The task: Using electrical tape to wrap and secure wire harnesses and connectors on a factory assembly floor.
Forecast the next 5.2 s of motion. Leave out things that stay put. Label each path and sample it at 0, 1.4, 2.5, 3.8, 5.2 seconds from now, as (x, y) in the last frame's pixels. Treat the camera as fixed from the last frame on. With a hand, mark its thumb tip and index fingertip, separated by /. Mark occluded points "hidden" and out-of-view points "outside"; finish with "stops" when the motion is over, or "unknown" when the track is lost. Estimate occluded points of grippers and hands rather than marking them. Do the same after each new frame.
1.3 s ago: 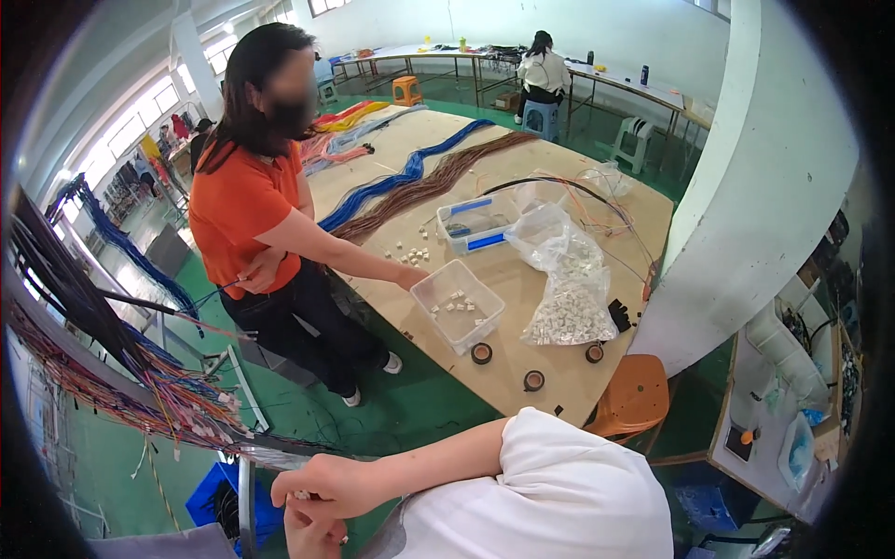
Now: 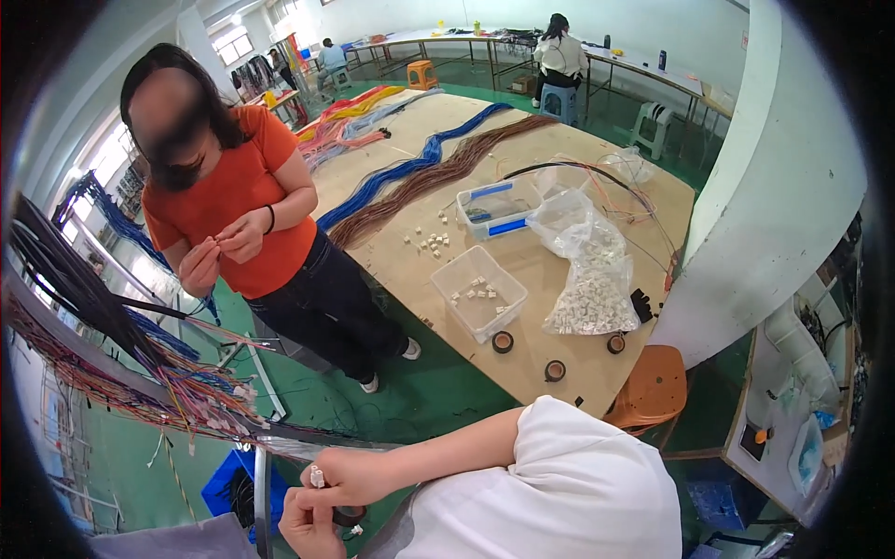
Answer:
black electrical tape roll: (347, 514) (325, 513) (334, 549) (310, 532) (294, 516)
black-sleeved harness with yellow and orange wires: (316, 482) outside outside (371, 507) (266, 492)
left hand: (321, 499)/(325, 497) (315, 532)/(318, 507) (302, 545)/(315, 508) (284, 533)/(328, 509) (276, 512)/(277, 513)
right hand: (307, 503)/(337, 497) (316, 474)/(334, 485) (319, 480)/(343, 485) (344, 514)/(367, 522) (263, 517)/(288, 513)

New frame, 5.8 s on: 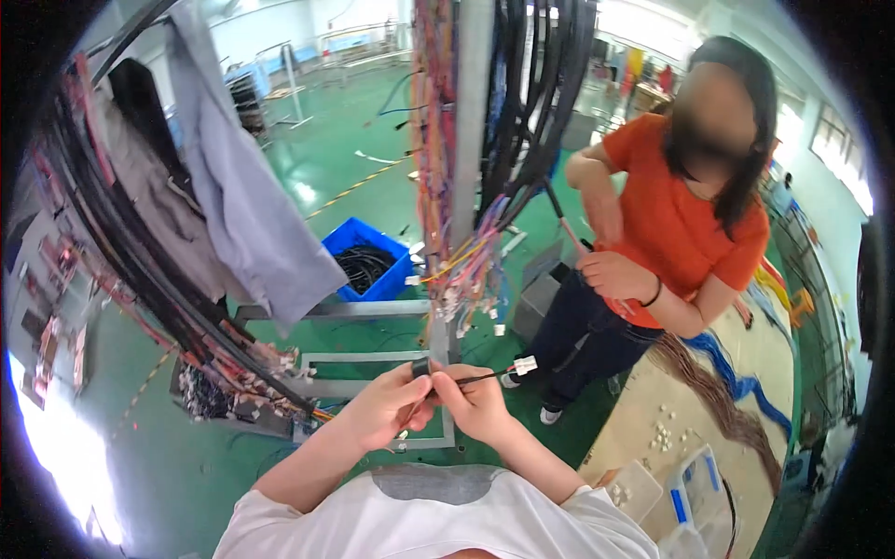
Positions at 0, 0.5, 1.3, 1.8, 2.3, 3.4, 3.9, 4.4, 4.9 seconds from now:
black electrical tape roll: (422, 375) (384, 403) hidden hidden hidden hidden hidden hidden hidden
black-sleeved harness with yellow and orange wires: (399, 391) (327, 393) (297, 388) (268, 396) (290, 435) (283, 367) (309, 376) (319, 354) (330, 346)
black-sleeved harness with blue wires: hidden hidden hidden hidden hidden (204, 418) (207, 346) (191, 406) (185, 419)
bunch of black-sleeved wire harnesses: hidden hidden hidden hidden hidden (232, 322) (230, 335) (250, 314) (250, 317)
left hand: (433, 384)/(442, 374) (370, 384)/(387, 366) (359, 367)/(351, 367) (341, 398)/(345, 399) (339, 439)/(336, 430) (250, 451)/(231, 442) (217, 347)/(203, 353) (203, 399)/(195, 398) (196, 411)/(172, 413)
right hand: (439, 375)/(432, 386) (400, 350)/(409, 380) (364, 375)/(360, 367) (446, 402)/(451, 412) (362, 406)/(364, 407) (256, 315)/(266, 299) (293, 327)/(294, 317) (308, 294)/(310, 285) (304, 304)/(309, 299)

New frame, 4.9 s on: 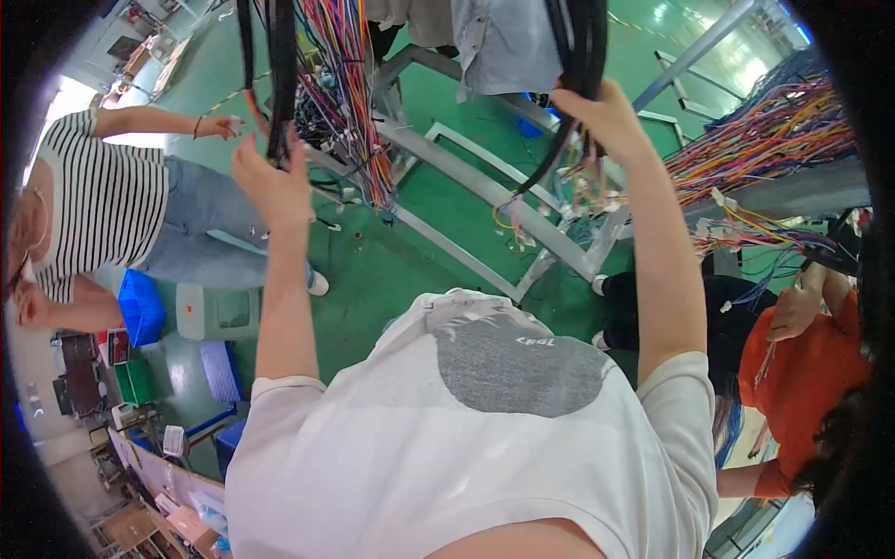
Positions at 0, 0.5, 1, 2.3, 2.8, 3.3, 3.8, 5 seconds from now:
black electrical tape roll: hidden hidden (549, 241) hidden hidden (575, 201) hidden (564, 222)
black-sleeved harness with blue wires: (278, 147) (496, 188) (475, 185) (479, 152) (459, 167) (443, 203) (423, 210) (426, 180)
bunch of black-sleeved wire harnesses: (585, 77) (557, 100) hidden outside stops
left hand: (301, 141)/(263, 134) (511, 201)/(511, 211) (498, 173)/(503, 199) (487, 143)/(492, 161) (477, 171)/(472, 172) (548, 233)/(550, 220) (523, 228)/(531, 228) (536, 243)/(525, 222)
right hand: (556, 96)/(559, 94) (535, 133)/(537, 117) (546, 247)/(547, 240) (621, 270)/(618, 261) (630, 242)/(630, 238) (577, 210)/(580, 201) (565, 207)/(568, 193) (551, 241)/(561, 213)

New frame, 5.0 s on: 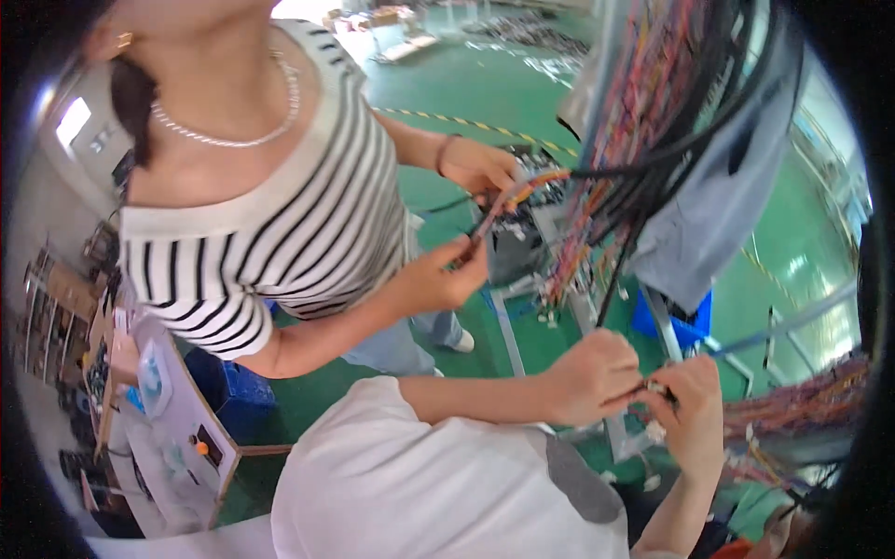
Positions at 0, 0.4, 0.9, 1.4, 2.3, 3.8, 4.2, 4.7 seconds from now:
black electrical tape roll: (663, 393) (691, 373) (750, 525) hidden hidden (699, 421) (692, 442) (695, 430)
black-sleeved harness with blue wires: (601, 319) (601, 333) (637, 282) (651, 307) (659, 333) (628, 376) (635, 350) (644, 360)
left hand: (633, 399)/(637, 382) (644, 377)/(646, 384) (646, 308)/(652, 313) (684, 352)/(686, 358) (681, 416)/(670, 415) (691, 424)/(722, 402) (697, 404)/(713, 396) (685, 419)/(710, 415)
right hand: (648, 401)/(665, 386) (677, 379)/(686, 370) outside outside (665, 444)/(680, 444) (723, 423)/(706, 416) (694, 447)/(698, 430) (691, 439)/(748, 428)

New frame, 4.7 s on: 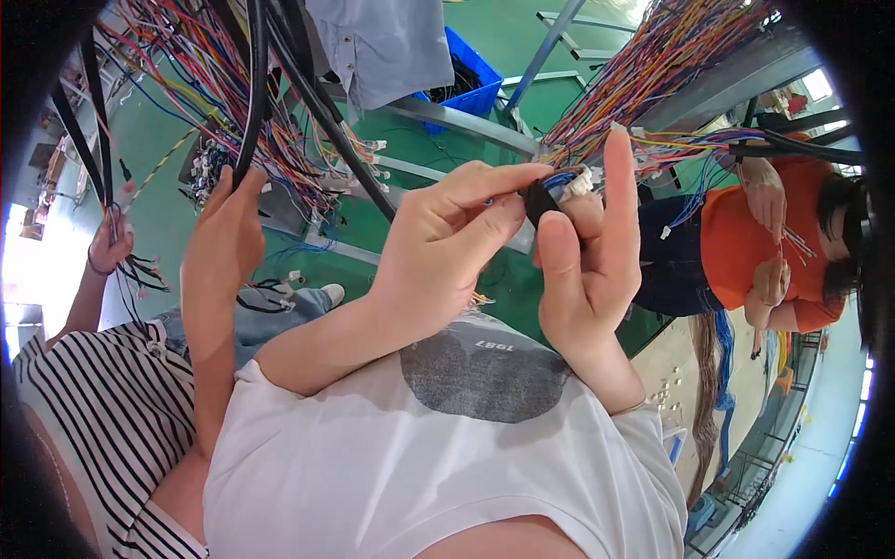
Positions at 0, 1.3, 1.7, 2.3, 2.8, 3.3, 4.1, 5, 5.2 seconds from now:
black electrical tape roll: (543, 210) (546, 213) (536, 257) (511, 212) (483, 306) (509, 220) (494, 218) (567, 234) (563, 237)
black-sleeved harness with blue wires: (389, 212) (401, 210) (405, 231) (397, 257) (410, 226) (383, 236) (357, 201) (428, 195) (431, 199)
bunch of black-sleeved wire harnesses: (261, 65) (261, 65) (261, 65) (261, 65) (261, 65) (261, 65) hidden hidden (299, 158)
left hand: (515, 210)/(544, 175) (531, 222)/(539, 206) (530, 245)/(527, 220) (534, 250)/(532, 220) (476, 249)/(487, 262) (498, 269)/(502, 253) (439, 215)/(433, 173) (282, 152)/(281, 157) (262, 99)/(269, 88)
right hand: (548, 223)/(616, 145) (580, 215)/(569, 225) (558, 227)/(551, 241) (542, 245)/(540, 261) (501, 258)/(503, 269) (530, 230)/(535, 262) (519, 223)/(534, 253) (590, 223)/(588, 244) (584, 227)/(580, 247)

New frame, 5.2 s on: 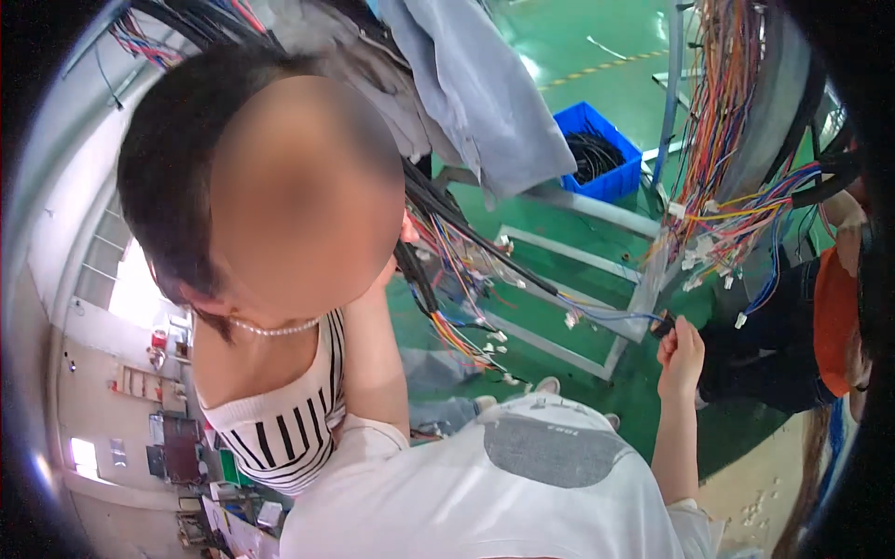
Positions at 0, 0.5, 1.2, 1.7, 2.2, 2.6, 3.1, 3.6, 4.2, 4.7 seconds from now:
black electrical tape roll: (663, 327) (662, 342) (644, 334) (641, 321) (627, 339) (629, 335) (630, 336) (616, 350) stops
black-sleeved harness with blue wires: (543, 285) (550, 281) (538, 287) (533, 292) (528, 282) (529, 285) (529, 281) (517, 289) stops
bunch of black-sleeved wire harnesses: (408, 252) (318, 114) (231, 68) (233, 72) (252, 68) (218, 89) (225, 219) hidden hidden hidden
left hand: (384, 205)/(391, 195) (314, 89)/(320, 86) unknown
right hand: (685, 316)/(679, 338) (683, 332)/(677, 352) (665, 320)/(663, 340) (662, 308)/(658, 328) (766, 282)/(769, 287) (769, 311)/(778, 314) (650, 324)/(644, 346) (633, 341)/(628, 363) (627, 346)/(621, 368) (624, 345)/(616, 369)

